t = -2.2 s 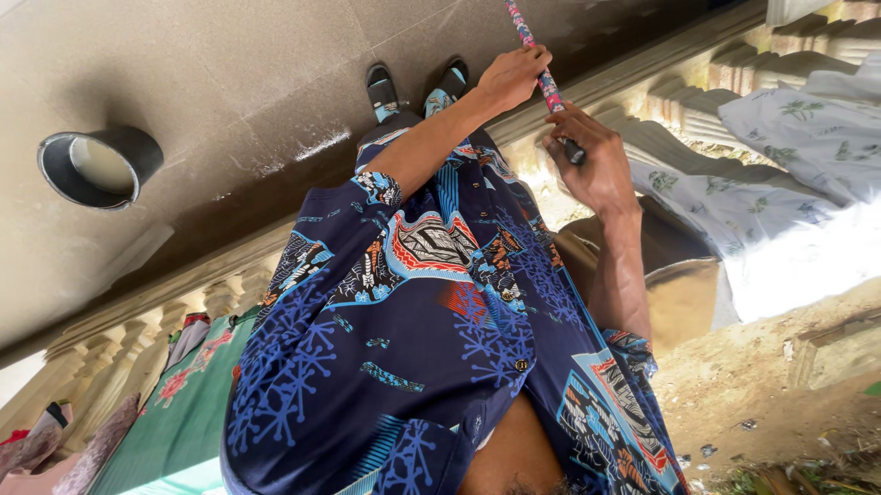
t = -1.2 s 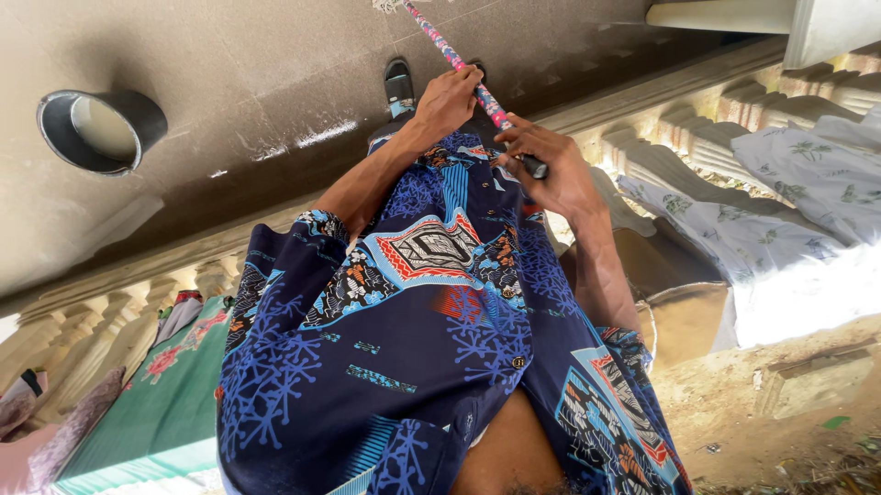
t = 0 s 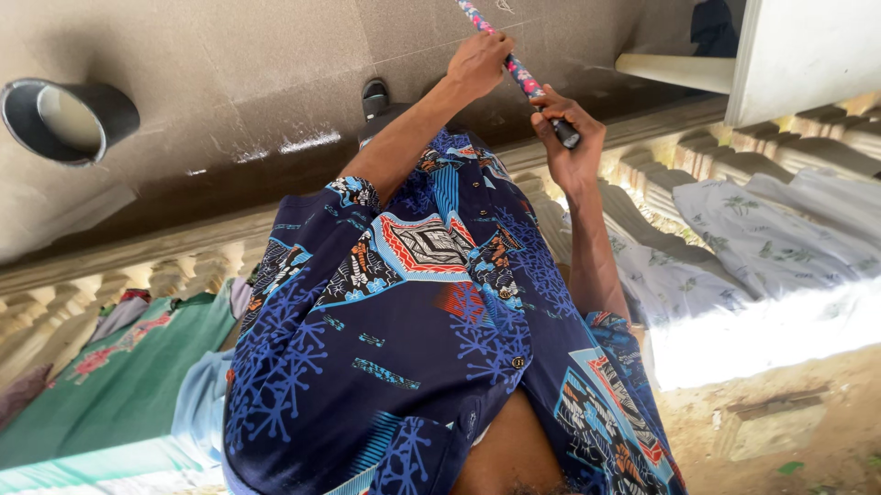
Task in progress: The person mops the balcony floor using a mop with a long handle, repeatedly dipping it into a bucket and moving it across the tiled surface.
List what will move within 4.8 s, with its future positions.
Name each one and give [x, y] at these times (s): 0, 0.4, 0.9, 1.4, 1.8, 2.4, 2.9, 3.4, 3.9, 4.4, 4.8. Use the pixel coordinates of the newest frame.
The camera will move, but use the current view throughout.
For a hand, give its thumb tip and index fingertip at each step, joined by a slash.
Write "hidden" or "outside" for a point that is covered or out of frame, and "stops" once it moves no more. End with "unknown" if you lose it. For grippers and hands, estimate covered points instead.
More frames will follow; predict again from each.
string mop with floral handle: [507, 58] [484, 67] [528, 77] [490, 82] [485, 77] [498, 51] [470, 66] [471, 73] [484, 102] [501, 99] [500, 96]
left hand: [497, 62]/[503, 54] [491, 85]/[492, 82] [526, 89]/[533, 75] [508, 119]/[509, 111] [505, 113]/[510, 103] [485, 31]/[489, 24] [462, 46]/[465, 38] [484, 98]/[488, 86] [504, 146]/[506, 138] [512, 142]/[513, 129] [507, 134]/[509, 123]
right hand: [535, 116]/[541, 118] [527, 147]/[538, 145] [542, 170]/[551, 168] [537, 191]/[543, 185] [533, 178]/[537, 173] [516, 85]/[515, 82] [480, 120]/[480, 118] [506, 156]/[510, 152] [528, 207]/[527, 198] [531, 217]/[528, 209] [525, 233]/[519, 208]

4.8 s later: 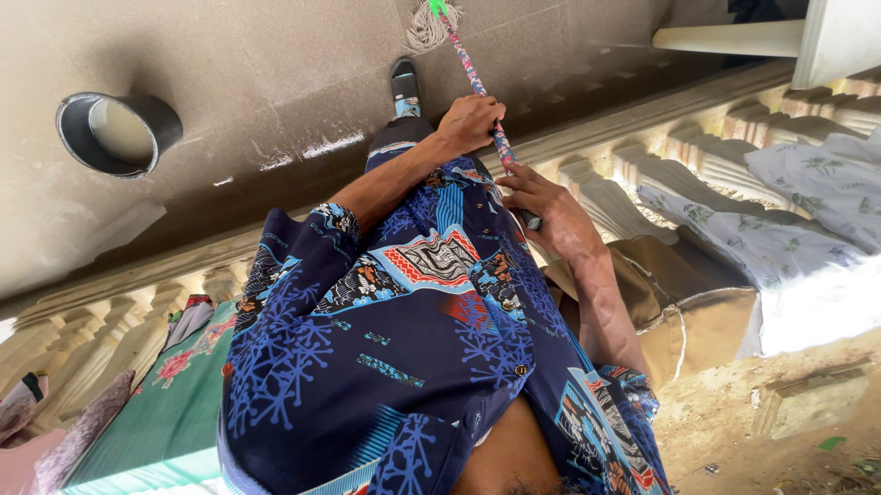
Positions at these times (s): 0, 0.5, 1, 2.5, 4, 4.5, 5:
string mop with floral handle: [480, 94] [472, 81] [465, 56] [514, 118] [506, 108] [498, 74] [510, 51]
left hand: [495, 130]/[495, 118] [477, 91]/[478, 73] [461, 51]/[459, 19] [527, 173]/[529, 145] [529, 186]/[521, 157] [509, 131]/[510, 91] [512, 86]/[511, 40]
right hand: [512, 229]/[504, 206] [487, 175]/[483, 162] [477, 130]/[481, 91] [558, 235]/[567, 216] [558, 231]/[564, 209] [529, 179]/[534, 161] [529, 119]/[536, 95]

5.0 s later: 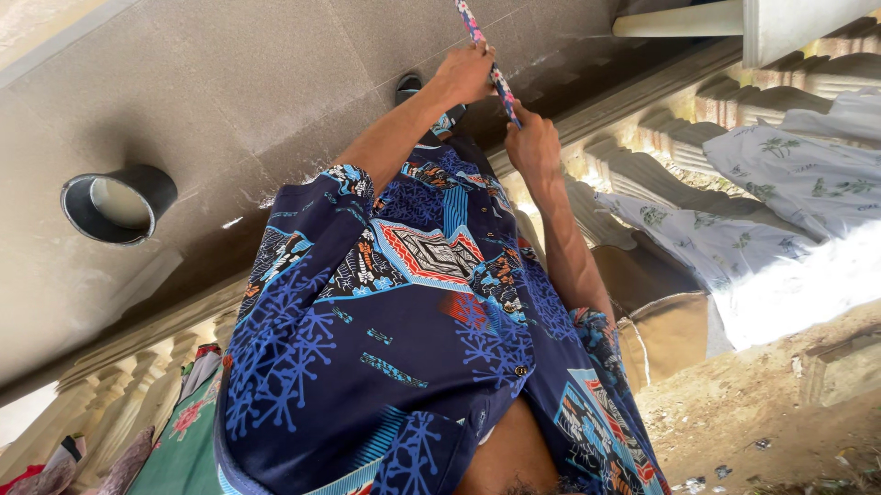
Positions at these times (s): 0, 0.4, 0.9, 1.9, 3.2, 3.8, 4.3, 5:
string mop with floral handle: [487, 58] [500, 102] [498, 113] [468, 63] [504, 81] [484, 65] [512, 126] [505, 124]
left hand: [495, 91]/[488, 47] [521, 171]/[508, 144] [510, 176]/[505, 157] [491, 113]/[488, 91] [515, 136]/[521, 101] [500, 107]/[494, 62] [553, 199]/[541, 174] [530, 175]/[530, 160]
right hand: [512, 122]/[516, 98] [545, 208]/[548, 184] [534, 220]/[540, 202] [519, 152]/[521, 130] [537, 173]/[541, 154] [516, 139]/[517, 113] [585, 241]/[581, 213] [564, 233]/[569, 213]

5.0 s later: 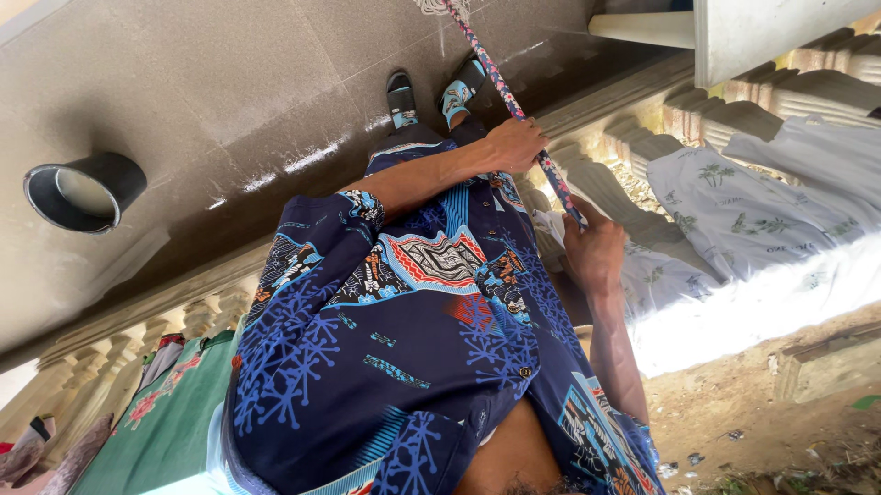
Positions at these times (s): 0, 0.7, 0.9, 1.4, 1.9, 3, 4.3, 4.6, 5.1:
string mop with floral handle: [512, 106] [489, 53] [491, 53] [492, 98] [487, 114] [492, 90] [466, 66] [476, 85] [476, 98]
left hand: [535, 160]/[535, 146] [486, 70]/[487, 25] [498, 88]/[494, 37] [538, 177]/[538, 143] [526, 185]/[521, 166] [514, 136]/[507, 112] [478, 89]/[473, 82] [499, 140]/[495, 127] [499, 160]/[501, 143]
right hand: [567, 217]/[573, 197] [502, 111]/[506, 84] [512, 127]/[515, 98] [568, 225]/[568, 197] [563, 238]/[567, 215] [546, 194]/[539, 158] [506, 161]/[502, 135] [531, 206]/[530, 181] [535, 223]/[538, 197]

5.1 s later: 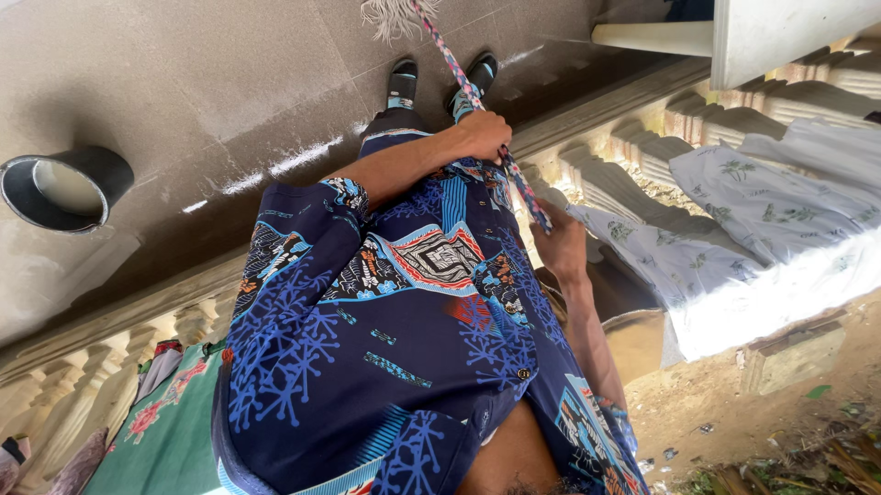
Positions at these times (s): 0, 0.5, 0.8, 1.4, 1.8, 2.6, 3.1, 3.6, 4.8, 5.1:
string mop with floral handle: [475, 102] [462, 71] [458, 68] [474, 105] [472, 105] [453, 65] [486, 92] [507, 122] [550, 157] [554, 158]
left hand: [495, 163]/[497, 146] [458, 88]/[461, 69] [455, 86]/[456, 48] [495, 150]/[489, 135] [488, 152]/[484, 143] [443, 96]/[449, 52] [487, 126]/[490, 105] [523, 178]/[522, 166] [566, 217]/[565, 194] [577, 217]/[576, 193]
right hand: [534, 224]/[537, 198] [488, 140]/[493, 118] [486, 135]/[486, 109] [529, 209]/[528, 180] [521, 210]/[523, 185] [475, 134]/[480, 109] [526, 180]/[525, 154] [570, 239]/[571, 211] [645, 296]/[645, 278] [672, 307]/[674, 293]

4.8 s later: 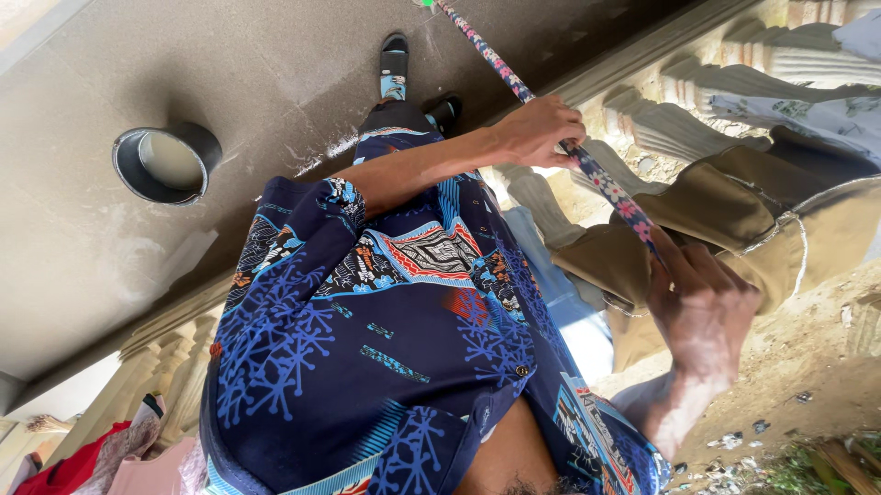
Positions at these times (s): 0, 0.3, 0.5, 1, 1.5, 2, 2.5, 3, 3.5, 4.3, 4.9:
string mop with floral handle: [540, 110] [544, 111] [560, 106] [543, 100] [546, 96] [512, 105] [525, 98] [518, 98] [507, 91] [511, 92] [473, 67]
left hand: [574, 174]/[570, 148] [586, 172]/[582, 145] [589, 155]/[587, 135] [572, 151]/[578, 130] [567, 149]/[575, 123] [542, 156]/[549, 139] [540, 135]/[548, 121] [532, 134]/[534, 121] [527, 130]/[522, 126] [529, 138]/[530, 129] [468, 77]/[474, 67]
right hand: [658, 251]/[655, 231] [690, 261]/[689, 245] [686, 259]/[684, 238] [661, 246]/[655, 219] [637, 236]/[638, 209] [605, 228]/[605, 201] [583, 198]/[593, 179] [571, 191]/[579, 170] [570, 195]/[579, 176] [569, 196]/[577, 183] [508, 144]/[512, 126]

